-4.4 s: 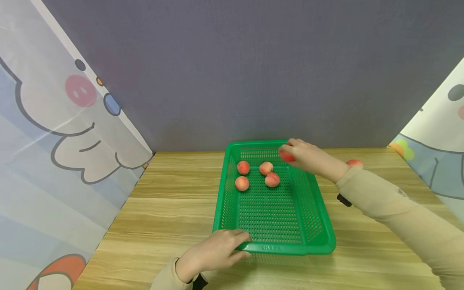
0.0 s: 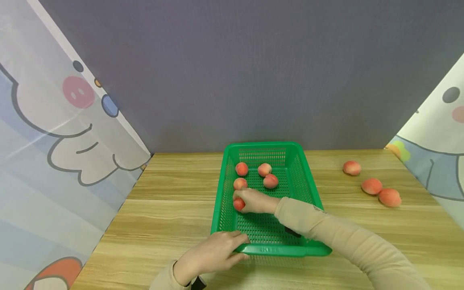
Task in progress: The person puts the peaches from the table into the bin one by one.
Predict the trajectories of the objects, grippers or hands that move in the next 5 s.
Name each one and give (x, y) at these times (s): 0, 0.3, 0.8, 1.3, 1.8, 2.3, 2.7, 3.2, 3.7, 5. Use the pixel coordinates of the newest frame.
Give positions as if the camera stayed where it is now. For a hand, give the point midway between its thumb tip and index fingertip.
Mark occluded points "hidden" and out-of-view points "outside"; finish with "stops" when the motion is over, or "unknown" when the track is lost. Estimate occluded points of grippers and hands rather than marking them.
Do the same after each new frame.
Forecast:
right hand: (237, 209) (236, 209) (235, 210) (235, 208) (234, 205) (232, 201) (237, 191) (247, 179) (269, 165) (328, 158)

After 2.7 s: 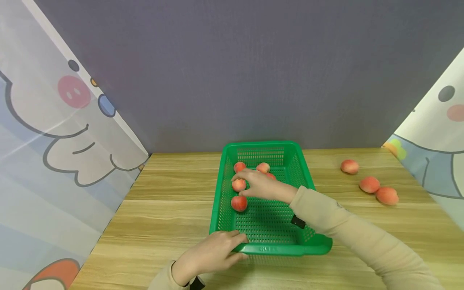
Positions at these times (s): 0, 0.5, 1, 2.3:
right hand: (235, 191) (246, 179) (268, 165) (326, 157)

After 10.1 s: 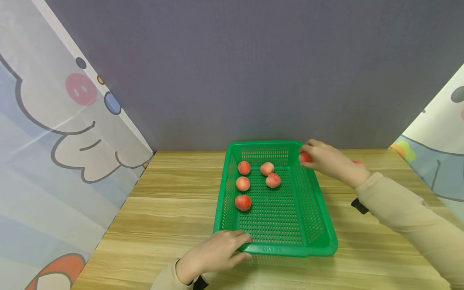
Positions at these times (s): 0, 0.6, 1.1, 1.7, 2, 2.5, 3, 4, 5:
pink-red peach: (306, 158) (283, 161) (268, 170) (254, 186) (248, 195) (242, 209) (241, 217) (240, 223) (240, 225)
right hand: (305, 160) (281, 165) (264, 174) (251, 193) (244, 203) (238, 220) (236, 226) (238, 235) (237, 236)

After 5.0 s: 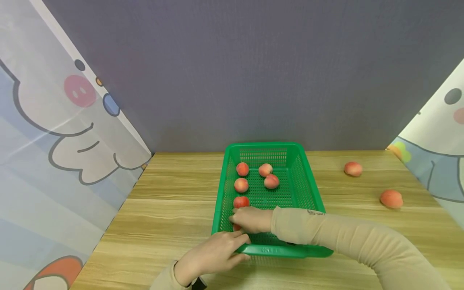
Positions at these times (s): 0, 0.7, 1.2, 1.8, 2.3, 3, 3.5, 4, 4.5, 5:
right hand: (236, 237) (233, 232) (240, 224) (247, 209) (261, 191) (294, 164) (313, 153) (329, 149) (337, 150) (345, 156)

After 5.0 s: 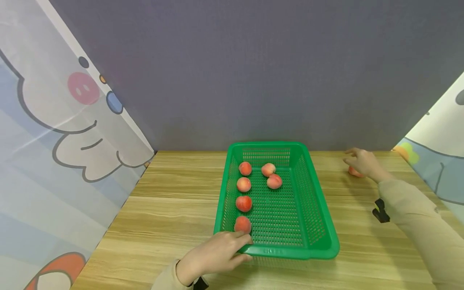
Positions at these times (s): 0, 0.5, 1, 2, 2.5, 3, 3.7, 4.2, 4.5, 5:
red and yellow peach: (356, 171) (356, 171) (356, 169) (355, 170) (354, 170) (354, 168) (347, 162) (345, 159) (342, 155) (335, 152)
right hand: (350, 156) (356, 160) (357, 164) (359, 170) (357, 168) (356, 167) (351, 160) (348, 158) (345, 155) (339, 153)

